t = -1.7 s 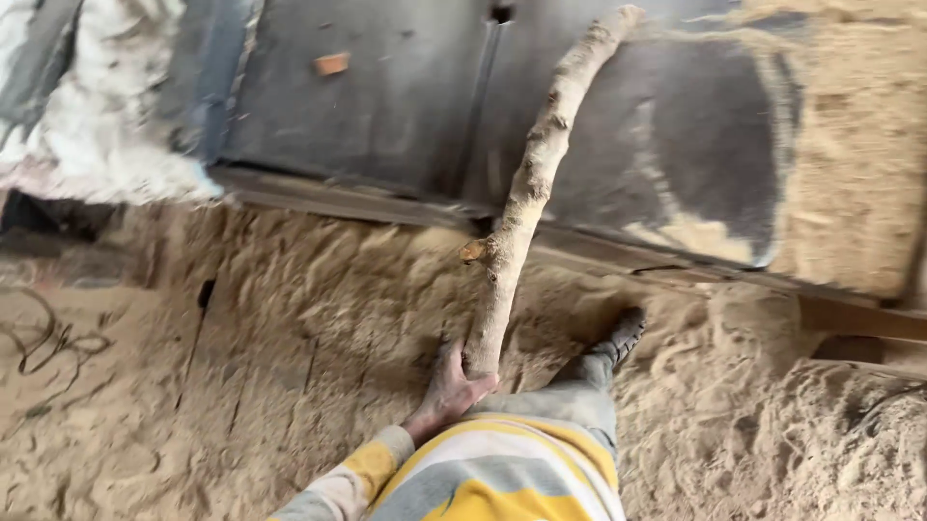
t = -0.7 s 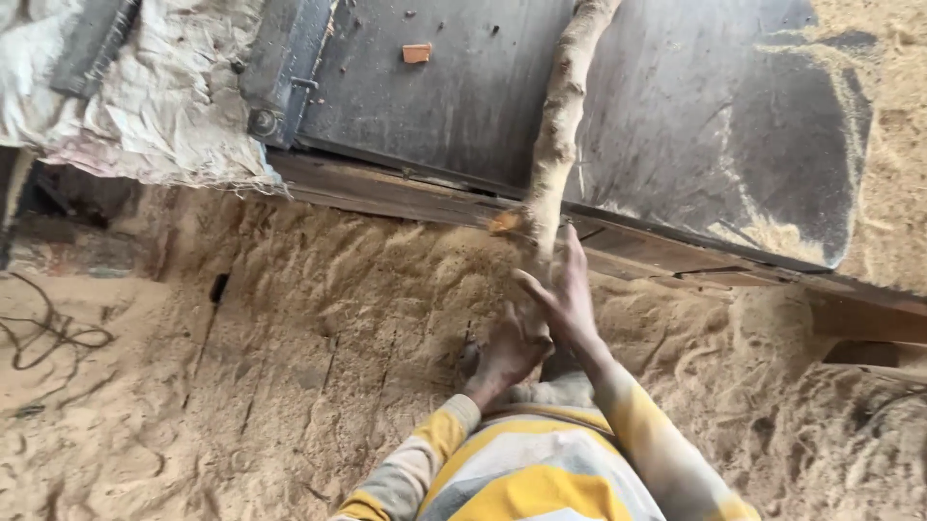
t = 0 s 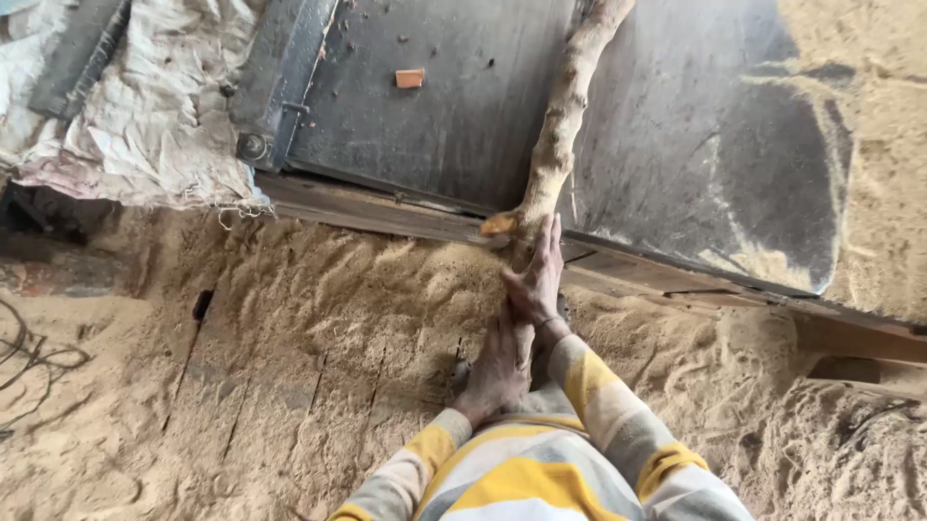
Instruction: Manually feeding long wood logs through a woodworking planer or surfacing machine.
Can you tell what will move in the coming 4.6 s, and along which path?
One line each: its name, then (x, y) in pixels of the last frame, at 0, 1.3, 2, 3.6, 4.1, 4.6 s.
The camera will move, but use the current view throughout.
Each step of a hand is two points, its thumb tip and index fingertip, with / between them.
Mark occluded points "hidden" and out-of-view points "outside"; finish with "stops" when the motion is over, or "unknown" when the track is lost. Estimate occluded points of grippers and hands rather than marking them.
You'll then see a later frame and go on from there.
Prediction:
pale knobby log with branch stub: (552, 159) (578, 70) (591, 43) hidden hidden hidden
left hand: (527, 354)/(525, 315) (556, 245)/(536, 211) (561, 175)/(557, 165) (698, 423)/(683, 412) outside outside
right hand: (505, 260)/(557, 212) (551, 228)/(573, 205) (562, 167)/(584, 145) outside unknown

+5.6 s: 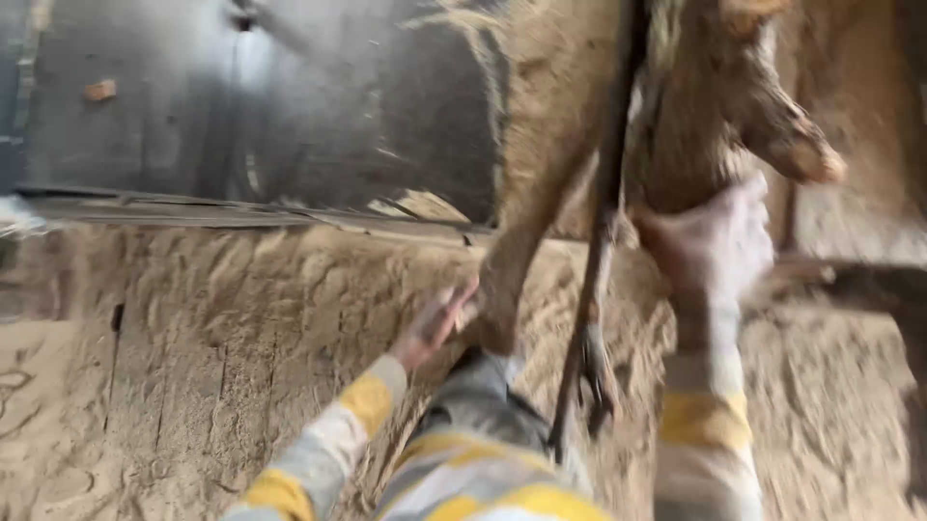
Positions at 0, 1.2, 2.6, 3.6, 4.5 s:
long pale smooth log: hidden hidden (173, 305) (106, 257) (126, 157)
brown log with flared end: (543, 203) (584, 265) stops
dark slender forked branch: (604, 217) (597, 79) stops
left hand: (472, 285)/(474, 291) (371, 120)/(355, 93) outside/(135, 464) (127, 457)/(106, 408) (151, 289)/(126, 251)

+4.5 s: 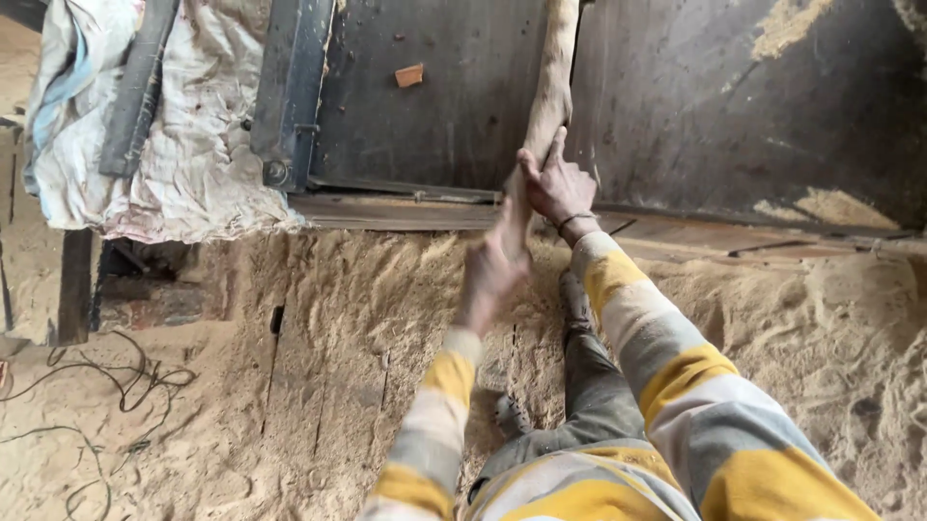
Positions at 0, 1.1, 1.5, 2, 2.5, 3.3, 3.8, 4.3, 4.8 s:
long pale smooth log: (552, 94) (586, 110) (580, 68) (575, 78) (567, 108) (554, 42) (548, 49) (532, 18) (532, 18)
left hand: (522, 243)/(504, 198) (601, 285)/(561, 225) (603, 187)/(566, 138) (595, 208)/(571, 155) (556, 282)/(527, 229) (565, 173)/(535, 134) (586, 124)/(563, 110) (608, 271)/(574, 261) (543, 344)/(575, 334)
right hand: (522, 155)/(576, 130) (582, 219)/(611, 185) (581, 136)/(611, 105) (562, 159)/(607, 120) (532, 224)/(582, 183) (698, 170)/(694, 162) outside unknown

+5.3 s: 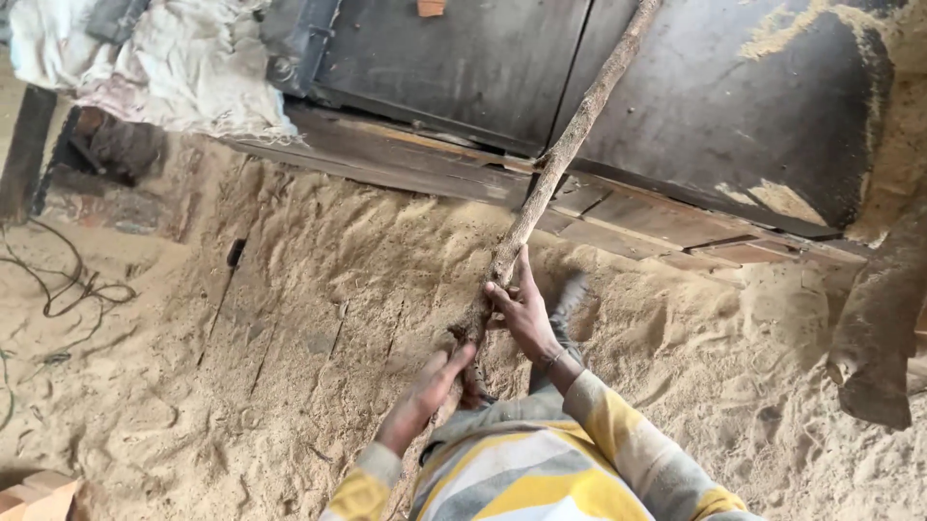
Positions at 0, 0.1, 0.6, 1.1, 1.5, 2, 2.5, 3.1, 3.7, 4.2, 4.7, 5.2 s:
thin rough-barked branch: (558, 162) (547, 164) (539, 127) (560, 79) (568, 38) outside outside outside hidden hidden hidden hidden
thick curved log with orange end: hidden hidden hidden hidden hidden hidden outside outside (683, 107) (517, 167) (511, 171) (527, 120)
left hand: (468, 351)/(470, 358) (460, 355)/(467, 359) (475, 298)/(491, 309) (517, 223)/(530, 237) (520, 147)/(534, 168) (485, 28)/(519, 53) (484, 175)/(471, 175) (855, 133)/(891, 188) (571, 246)/(603, 269) (467, 321)/(494, 325) (450, 347)/(460, 335) (465, 297)/(475, 288)
right hand: (489, 286)/(529, 243) (479, 288)/(518, 246) (493, 226)/(528, 192) (528, 161)/(561, 124) (551, 85)/(567, 71) (868, 157)/(879, 143) outside (835, 213)/outside (599, 229)/(656, 212) (476, 307)/(517, 265) (452, 308)/(502, 268) (469, 260)/(517, 220)

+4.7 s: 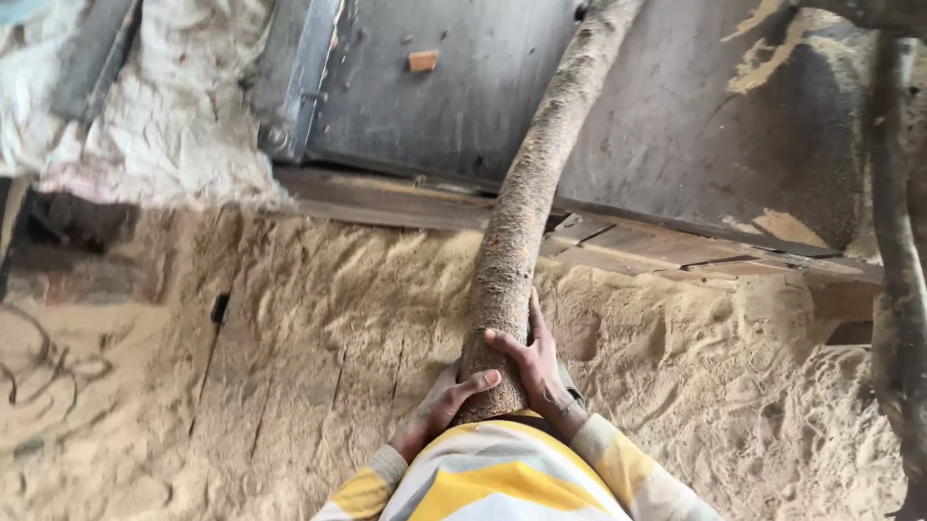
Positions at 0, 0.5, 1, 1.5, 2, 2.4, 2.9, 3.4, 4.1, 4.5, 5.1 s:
thick curved log with orange end: (527, 188) (556, 118) (586, 45) (613, 17) (594, 55) (574, 139) (608, 103) (654, 9) outside outside outside
left hand: (493, 375)/(493, 357) (501, 323)/(502, 308) (517, 274)/(510, 261) (520, 226)/(510, 230) (567, 259)/(513, 188) (561, 383)/(511, 297) (576, 330)/(536, 248) (590, 262)/(566, 179) (600, 202)/(560, 128) (603, 148)/(563, 72) (615, 83)/(564, 78)
right hand: (491, 337)/(528, 286) (501, 286)/(537, 236) (513, 239)/(542, 195) (523, 185)/(546, 152) (535, 191)/(579, 139) (537, 311)/(589, 256) (571, 274)/(612, 239) (609, 201)/(623, 179) (632, 123)/(633, 109) (636, 59)/(631, 49) (823, 20)/outside

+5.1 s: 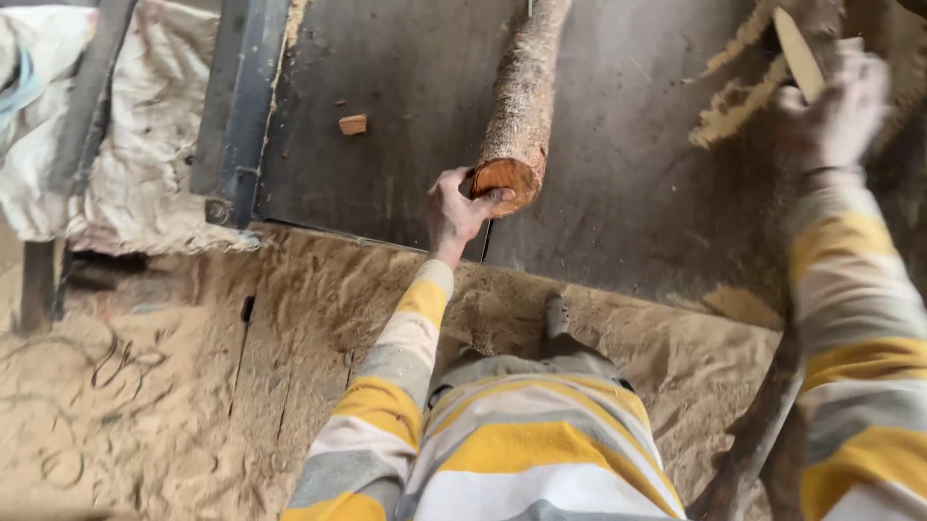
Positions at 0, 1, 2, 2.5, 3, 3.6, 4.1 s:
thick curved log with orange end: (524, 87) (501, 78) (424, 169) (424, 169) hidden hidden hidden
short knotty log with slanted cut: (811, 36) (670, 131) (489, 296) (428, 307) (423, 260) (437, 207) (452, 163)
left hand: (512, 193)/(475, 173) (494, 165)/(450, 161) (488, 432)/(467, 370) (444, 426)/(439, 389) (448, 397)/(440, 385) (456, 353)/(450, 344) (470, 306)/(465, 297)
right hand: (791, 94)/(840, 55) (647, 301)/(687, 259) (459, 460)/(494, 414) (416, 457)/(453, 417) (412, 427)/(443, 382) (427, 376)/(468, 324) (441, 332)/(484, 276)

